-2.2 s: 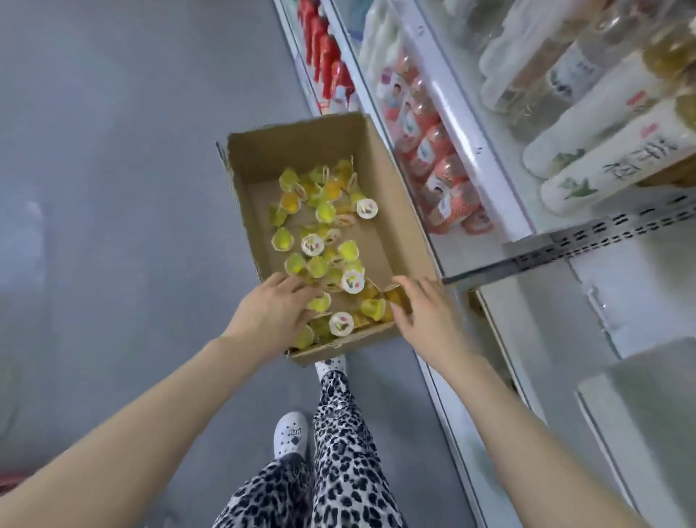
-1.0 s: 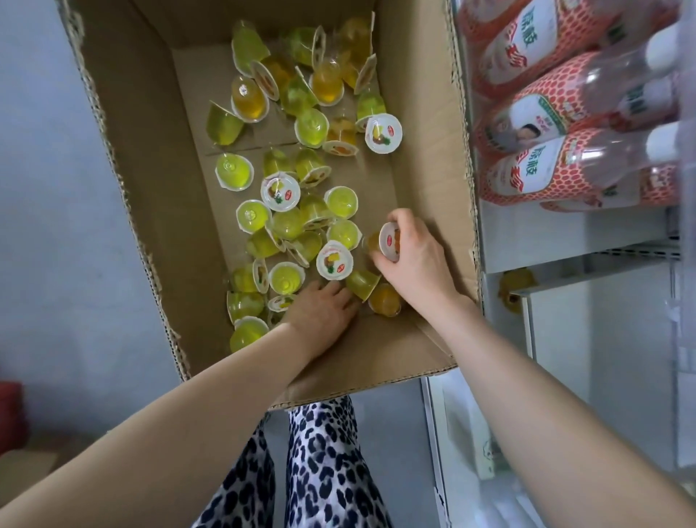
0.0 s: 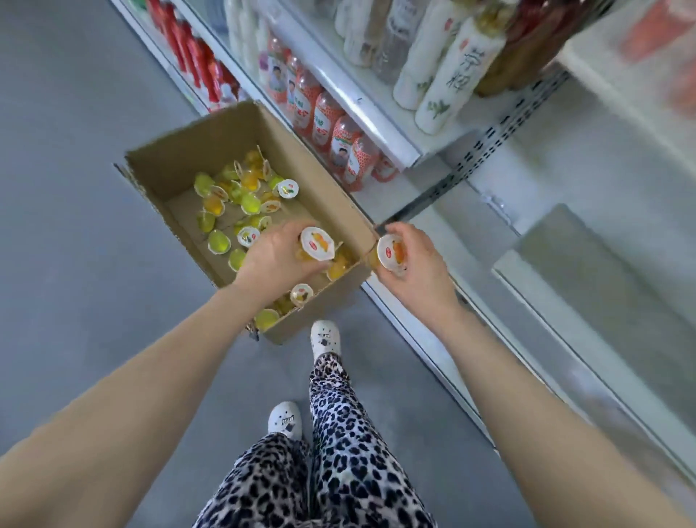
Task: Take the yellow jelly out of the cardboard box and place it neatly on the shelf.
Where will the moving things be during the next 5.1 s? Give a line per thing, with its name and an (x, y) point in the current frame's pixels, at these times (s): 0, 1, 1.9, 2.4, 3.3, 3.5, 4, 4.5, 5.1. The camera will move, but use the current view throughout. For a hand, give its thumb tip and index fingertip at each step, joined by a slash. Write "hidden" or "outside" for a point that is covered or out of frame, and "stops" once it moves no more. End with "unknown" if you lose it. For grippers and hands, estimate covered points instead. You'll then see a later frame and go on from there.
yellow jelly cup: (389, 254) outside outside outside stops
yellow jelly cup: (315, 244) outside outside outside outside outside outside outside hidden
left hand: (329, 264)/(315, 227) outside outside outside outside outside outside outside (625, 288)/(579, 242)
right hand: (377, 267)/(386, 232) outside outside outside outside outside outside outside (680, 316)/(679, 255)

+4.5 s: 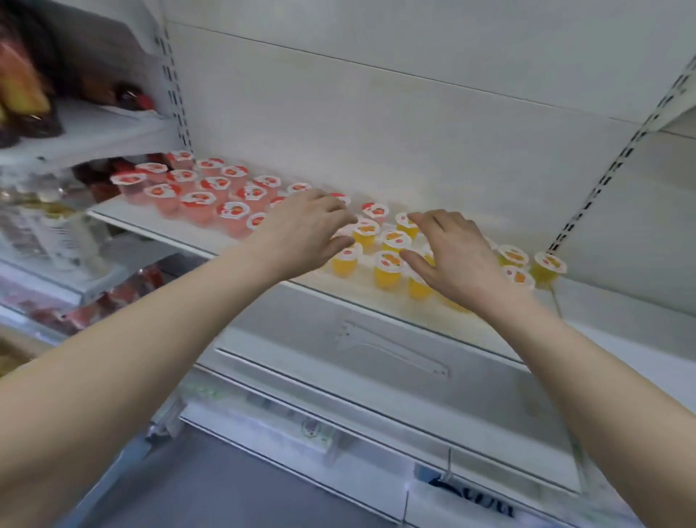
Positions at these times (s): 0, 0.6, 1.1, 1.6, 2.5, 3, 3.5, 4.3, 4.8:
yellow jelly cup: hidden hidden hidden hidden (24, 402) (29, 401) (6, 385) (170, 345) (450, 357)
yellow jelly cup: hidden hidden (92, 428) (92, 428) (74, 433) (63, 436) outside (84, 313) (356, 289)
left hand: (350, 239)/(343, 226) outside outside outside (88, 420)/(102, 411) (46, 437)/(42, 431) outside (79, 329)/(91, 312) (369, 311)/(368, 281)
right hand: (405, 252)/(414, 223) (77, 328)/(99, 295) outside (85, 402)/(83, 408) (45, 389)/(27, 394) (34, 408)/(23, 391) (9, 399)/(9, 380) (160, 359)/(192, 329) (427, 369)/(461, 340)

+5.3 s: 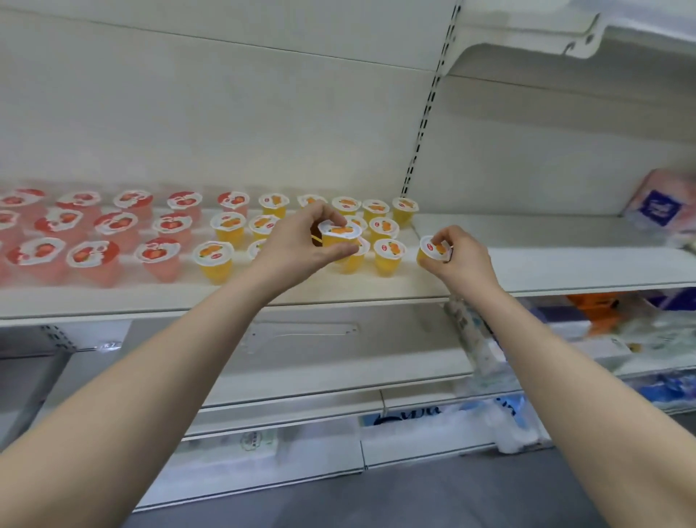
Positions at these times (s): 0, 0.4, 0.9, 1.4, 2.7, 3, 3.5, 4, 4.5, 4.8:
yellow jelly cup: (434, 251) (417, 235) (409, 230) stops
yellow jelly cup: (340, 233) (333, 211) (369, 210) (441, 222) hidden (410, 258) stops
left hand: (358, 246)/(345, 227) (351, 221)/(338, 206) (382, 219)/(369, 207) (451, 230)/(438, 217) (335, 255)/(323, 236) (173, 304)/(150, 284) outside outside outside outside
right hand: (422, 258)/(434, 246) (408, 240)/(415, 232) (417, 241)/(419, 213) (428, 241)/(434, 209) (388, 238)/(379, 215) (259, 268)/(249, 239) outside outside outside outside

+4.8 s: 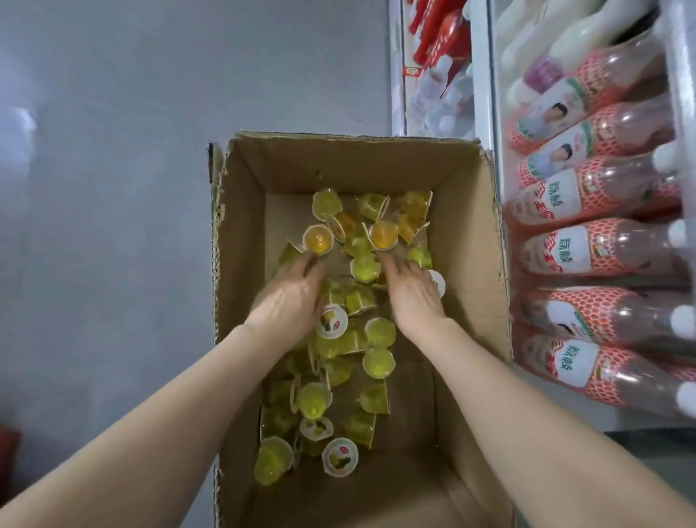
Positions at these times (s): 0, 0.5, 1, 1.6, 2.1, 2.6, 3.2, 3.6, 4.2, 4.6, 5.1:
yellow jelly cup: hidden (381, 289) (386, 302) outside hidden hidden hidden hidden hidden hidden hidden
yellow jelly cup: (318, 240) (317, 252) (317, 266) outside hidden hidden hidden hidden hidden hidden hidden
left hand: (319, 298)/(323, 259) (311, 251)/(329, 220) (323, 271)/(321, 244) outside unknown
right hand: (400, 292)/(383, 249) (403, 330)/(387, 302) (402, 321)/(384, 292) outside unknown

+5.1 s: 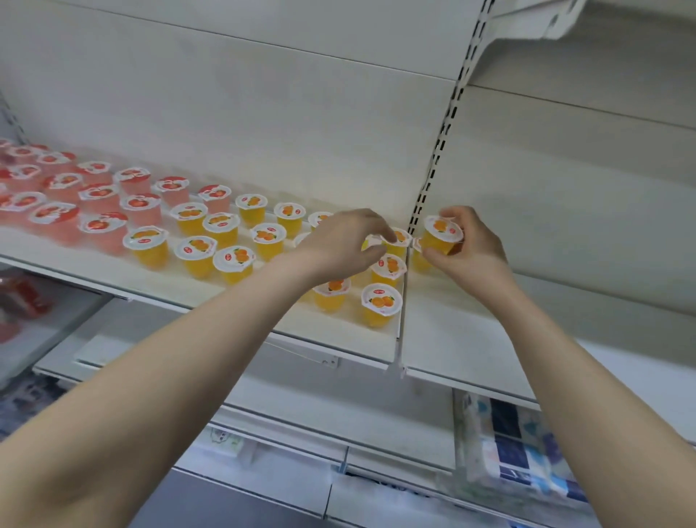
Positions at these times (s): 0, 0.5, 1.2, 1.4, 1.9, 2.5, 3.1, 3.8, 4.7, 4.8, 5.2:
yellow jelly cup: (442, 233) (428, 272) (413, 275) stops
left hand: (383, 244)/(394, 237) (365, 259)/(383, 267) (312, 236)/(322, 222) (223, 236)/(230, 219) outside outside outside outside outside outside outside
right hand: (424, 249)/(439, 217) (415, 283)/(429, 266) (389, 237)/(397, 215) (297, 240)/(309, 215) outside outside outside outside outside outside outside

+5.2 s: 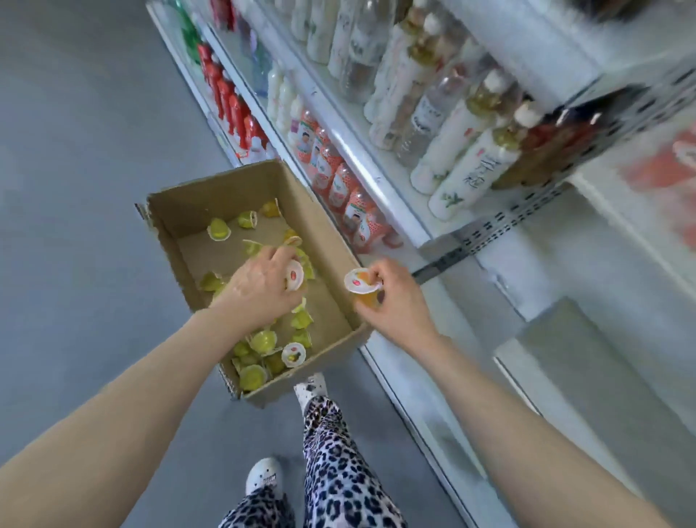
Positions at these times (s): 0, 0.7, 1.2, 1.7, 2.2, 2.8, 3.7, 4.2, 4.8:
yellow jelly cup: (363, 284) outside outside outside outside outside outside outside outside
yellow jelly cup: (293, 274) (619, 279) (604, 206) (614, 209) outside outside hidden hidden outside
left hand: (302, 290)/(298, 259) (643, 313)/(661, 255) (637, 230)/(646, 178) (645, 229)/(659, 181) outside outside unknown
right hand: (356, 304)/(370, 288) outside outside outside outside unknown

